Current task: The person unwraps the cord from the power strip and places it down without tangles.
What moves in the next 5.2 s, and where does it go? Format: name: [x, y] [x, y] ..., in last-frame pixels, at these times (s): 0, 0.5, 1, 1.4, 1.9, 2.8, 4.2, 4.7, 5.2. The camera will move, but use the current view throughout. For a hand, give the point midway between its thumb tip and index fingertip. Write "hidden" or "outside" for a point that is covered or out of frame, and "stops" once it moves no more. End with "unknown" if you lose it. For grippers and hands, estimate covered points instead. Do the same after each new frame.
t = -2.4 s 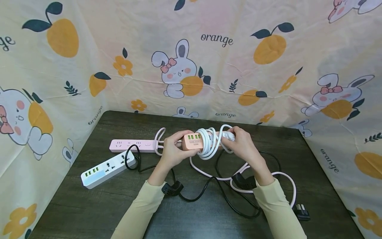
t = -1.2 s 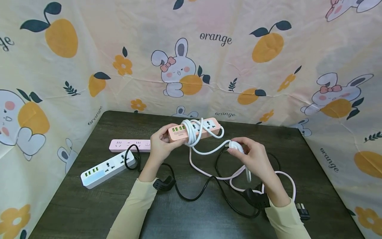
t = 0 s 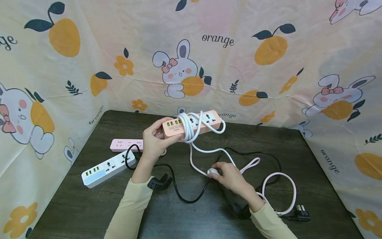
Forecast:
peach power strip with white cord: [192, 124] [193, 125] [189, 125] [193, 131] [188, 127] [175, 141] [173, 129] stops
left hand: [176, 127] [176, 128] [172, 128] [175, 132] [170, 130] [157, 141] [154, 131] stops
right hand: [209, 173] [211, 152] [214, 155] [236, 139] [245, 152] [301, 126] [275, 161] [271, 164] [257, 153]

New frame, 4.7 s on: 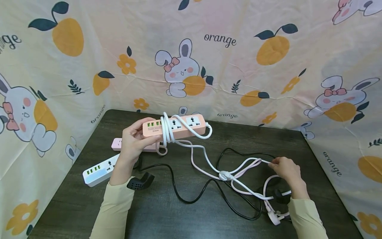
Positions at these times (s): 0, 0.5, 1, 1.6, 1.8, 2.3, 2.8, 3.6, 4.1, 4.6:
peach power strip with white cord: [174, 128] [176, 128] [178, 124] [178, 124] [178, 125] [182, 137] [176, 128] [160, 128] [158, 120] [157, 117]
left hand: [156, 129] [156, 128] [159, 124] [159, 124] [159, 125] [163, 135] [159, 129] [143, 129] [140, 123] [139, 119]
right hand: [272, 165] [259, 153] [204, 147] [197, 145] [198, 147] [225, 124] [229, 157] [283, 122] [289, 139] [283, 151]

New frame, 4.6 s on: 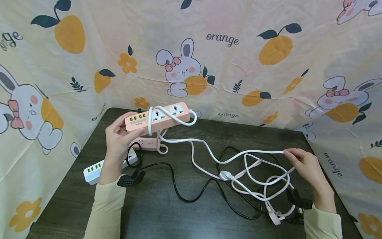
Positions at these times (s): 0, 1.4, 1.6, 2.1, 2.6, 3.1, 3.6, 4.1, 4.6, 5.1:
peach power strip with white cord: [158, 119] [168, 122] [169, 122] [169, 123] [169, 124] [170, 124] [174, 130] [156, 119] [144, 132] [123, 140]
left hand: [140, 122] [150, 124] [151, 124] [151, 124] [151, 125] [152, 125] [155, 129] [139, 123] [126, 132] [106, 140]
right hand: [285, 152] [267, 165] [257, 162] [226, 154] [203, 157] [203, 162] [235, 131] [270, 141] [302, 143] [317, 145]

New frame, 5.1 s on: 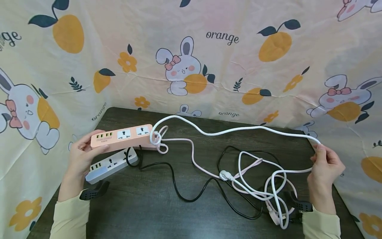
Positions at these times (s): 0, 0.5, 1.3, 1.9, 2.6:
peach power strip with white cord: [122, 138] [114, 129] [124, 121] [119, 125] hidden
left hand: [106, 138] [97, 133] [110, 123] [106, 125] unknown
right hand: [317, 144] [326, 148] [315, 148] [284, 148] unknown

